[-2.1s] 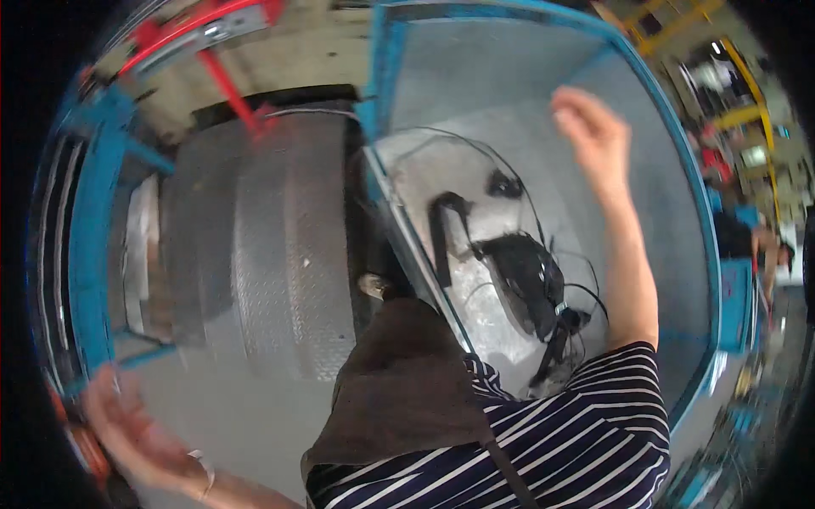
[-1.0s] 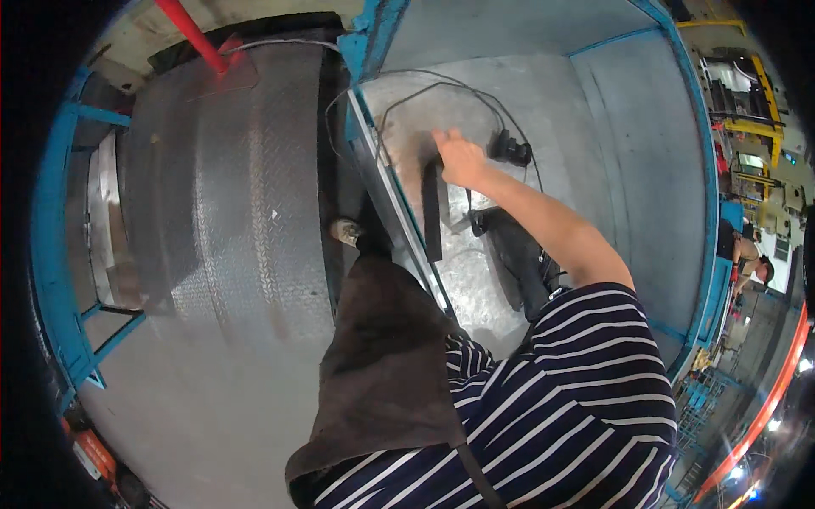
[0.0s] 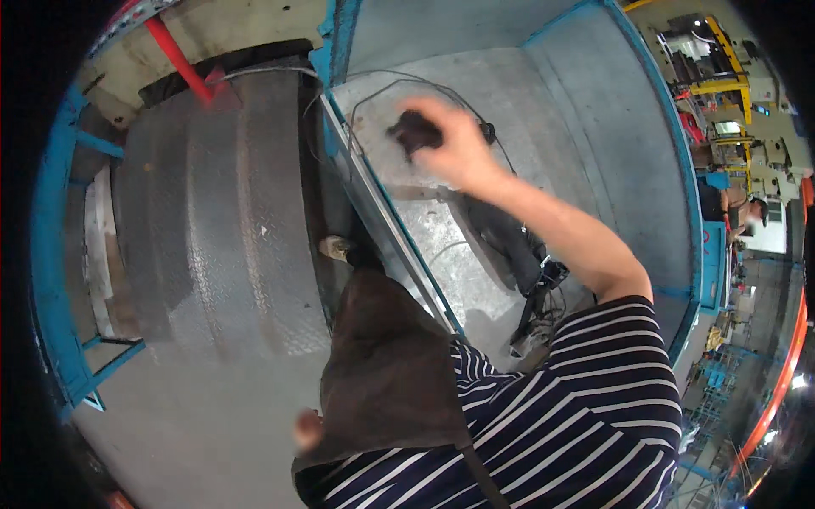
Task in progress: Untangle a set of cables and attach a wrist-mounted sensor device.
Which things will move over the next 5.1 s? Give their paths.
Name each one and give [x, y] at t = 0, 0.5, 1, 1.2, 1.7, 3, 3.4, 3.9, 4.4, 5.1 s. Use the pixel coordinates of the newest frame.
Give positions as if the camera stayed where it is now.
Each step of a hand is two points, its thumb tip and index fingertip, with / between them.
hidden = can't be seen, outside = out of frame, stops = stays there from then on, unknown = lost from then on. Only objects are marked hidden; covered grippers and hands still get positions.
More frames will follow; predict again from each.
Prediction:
black waist bag: [499, 237] [500, 201] [504, 226] [504, 226] [504, 226] [504, 226] [504, 226] [504, 226] [504, 226] [498, 217]
black sensor cable: [414, 79] [414, 79] [414, 79] [480, 87] [562, 109] [592, 103] [578, 149] [567, 143] [496, 145] [433, 192]
left hand: [313, 416]/[315, 413] [276, 312]/[279, 309] [331, 204]/[331, 200] [339, 203]/[339, 200] [383, 164]/[392, 145] [518, 82]/[518, 81] [473, 146]/[472, 149] [500, 146]/[503, 143] [446, 180]/[447, 183] [413, 224]/[417, 217]
right hand: [415, 150]/[402, 111] [377, 218]/[354, 180] [505, 149]/[508, 149] [495, 167]/[501, 169] [545, 157]/[544, 159] [556, 156]/[550, 165] [526, 145]/[521, 150] [507, 148]/[502, 136] [457, 183]/[451, 181] [456, 193]/[448, 190]

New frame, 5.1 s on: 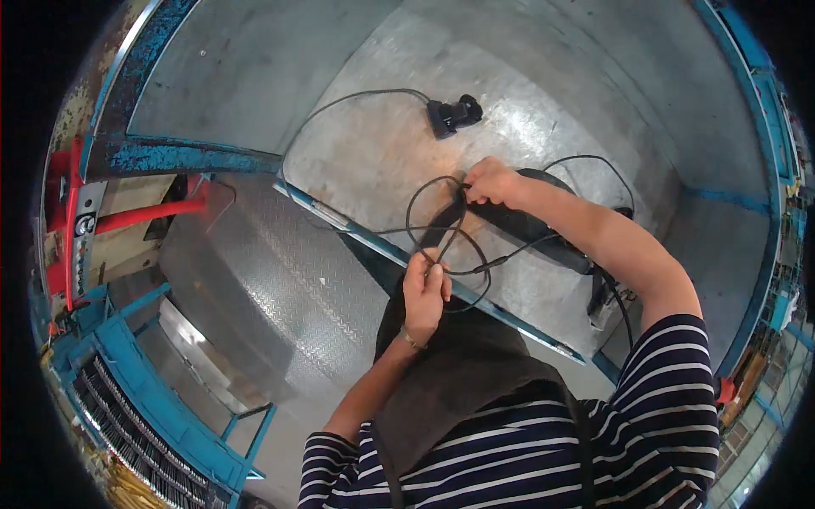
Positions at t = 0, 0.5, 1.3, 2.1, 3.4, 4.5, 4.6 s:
black sensor cable: [439, 227] [442, 230] [476, 264] [462, 239] [465, 232] [575, 140] [575, 140]
black sensor cable: [590, 157] [590, 157] [590, 157] [590, 157] [590, 157] [590, 157] [631, 255]
left hand: [437, 266]/[438, 254] [446, 280]/[430, 248] [498, 224]/[460, 193] [452, 214]/[454, 199] [482, 188]/[484, 170] [365, 236]/[367, 231] [368, 231]/[371, 226]
right hand: [471, 195]/[462, 193] [458, 192]/[451, 190] [465, 194]/[461, 189] [473, 193]/[467, 181] [503, 178]/[495, 168] [638, 278]/[646, 265] [632, 278]/[643, 264]

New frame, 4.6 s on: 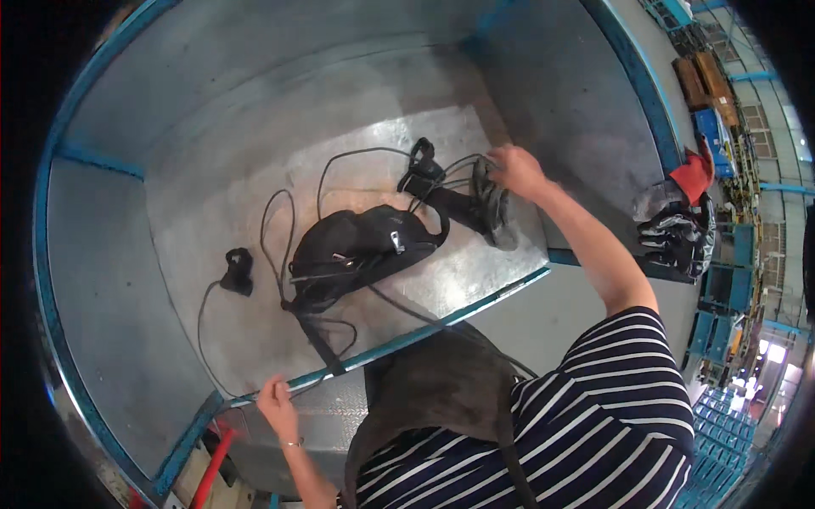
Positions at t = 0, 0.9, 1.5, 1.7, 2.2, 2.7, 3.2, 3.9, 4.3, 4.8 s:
black waist bag: [359, 251] [338, 253] [354, 247] [349, 252] [355, 246] [356, 224] [351, 232] [315, 223] [314, 233] [316, 246]
black wrist sensor with strap: [424, 169] [424, 169] [424, 169] [424, 169] [424, 169] [424, 169] [415, 174] [558, 225] [511, 202] [511, 202]
black sensor cable: [465, 160] [473, 186] [516, 121] [509, 125] [481, 177] [407, 267] [407, 267] [429, 223] [410, 234] [410, 234]
left hand: [282, 383]/[282, 377] [416, 255]/[418, 251] [376, 266]/[384, 259] [379, 280]/[387, 273] [366, 256]/[371, 247] [358, 225]/[360, 214] [349, 234]/[352, 222] [312, 169]/[310, 161] [313, 187]/[310, 180] [321, 189]/[319, 179]
right hand: [490, 173]/[486, 149] [501, 209]/[497, 201] [529, 109]/[524, 113] [539, 125]/[535, 131] [512, 194]/[516, 169] [450, 246]/[435, 236] [412, 171]/[405, 145] [528, 248]/[528, 249] [488, 228]/[477, 213] [425, 189]/[434, 199]

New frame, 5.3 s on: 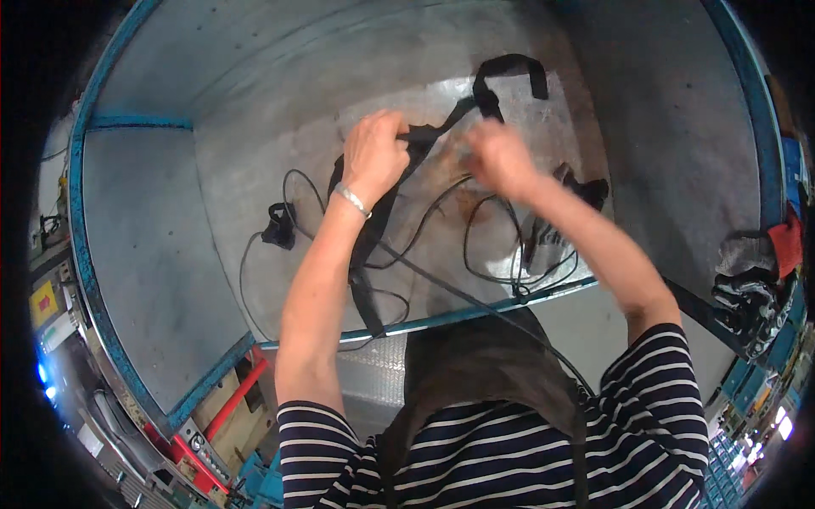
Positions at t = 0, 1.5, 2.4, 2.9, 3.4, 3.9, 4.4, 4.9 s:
black waist bag: [379, 204] [350, 193] [329, 214] [365, 197] [360, 203] [323, 220] [305, 232] [346, 203]
black wrist sensor with strap: [591, 193] [591, 193] [591, 193] [591, 193] [585, 208] [457, 241] [354, 272] [340, 265]
black sensor cable: [295, 171] [295, 171] [311, 293] [288, 292] [287, 280] [290, 274] [289, 280] [221, 293]
black sensor cable: [478, 206] [456, 282] [402, 254] [483, 200] [461, 208] [404, 283] [427, 269] [375, 293]
left hand: [403, 139]/[400, 130] [365, 276]/[355, 270] [348, 283]/[352, 285] [326, 296]/[326, 295] [362, 301]/[338, 287] [351, 304]/[329, 281] [388, 311]/[360, 288] [362, 316]/[344, 306]
right hand: [483, 153]/[473, 129] [478, 270]/[471, 266] [413, 251]/[416, 254] [534, 197]/[532, 180] [576, 205]/[578, 194] [454, 244]/[453, 230] [360, 279]/[363, 276] [351, 260]/[350, 264]

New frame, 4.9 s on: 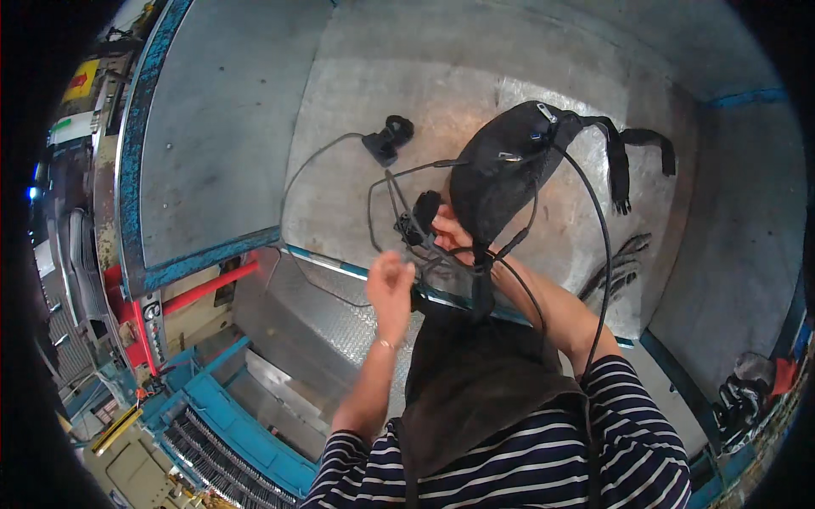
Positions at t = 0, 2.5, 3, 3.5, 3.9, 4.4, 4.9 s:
black waist bag: [506, 163] [463, 166] stops
black wrist sensor with strap: [419, 218] hidden [387, 222] [434, 276] [422, 272] [455, 291] [406, 280]
black sensor cable: [452, 260] [465, 104] [555, 153] [507, 115] [522, 103] [487, 100] [465, 94]
right hand: [431, 218]/[427, 221] [370, 157]/[368, 163] [384, 149]/[382, 156] [361, 158]/[366, 169] [384, 149]/[385, 159] [384, 216]/[388, 222] [396, 180]/[394, 181]

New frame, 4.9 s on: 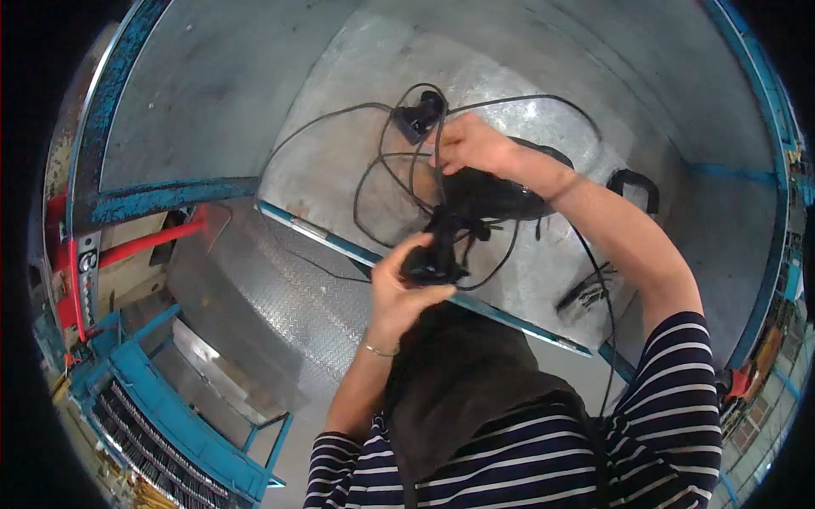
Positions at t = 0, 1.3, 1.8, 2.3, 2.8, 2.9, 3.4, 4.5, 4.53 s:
black waist bag: [503, 186] [503, 186] [494, 184] [510, 179] [478, 175] [482, 186] stops
black wrist sensor with strap: [436, 260] [458, 254] [461, 276] [438, 263] [416, 250] [411, 248] [402, 244] [351, 62] [368, 45]
black sensor cable: [541, 97] [520, 199] [531, 197] [524, 198] [507, 198] [503, 211] [412, 150] [451, 96] [466, 90]
left hand: [451, 293]/[434, 240] [473, 288]/[456, 257] [412, 238]/[415, 228] [451, 267]/[459, 264] [424, 271]/[420, 252] [411, 263]/[405, 243] [397, 249]/[393, 237] [341, 37]/[341, 12] [363, 13]/outside
right hand: [433, 152]/[426, 154] [465, 277]/[468, 260] [474, 271]/[459, 250] [446, 243]/[444, 232] [481, 215]/[475, 212] [490, 185]/[485, 185] [420, 139]/[435, 138] [470, 165]/[463, 137] [477, 118]/[477, 88]

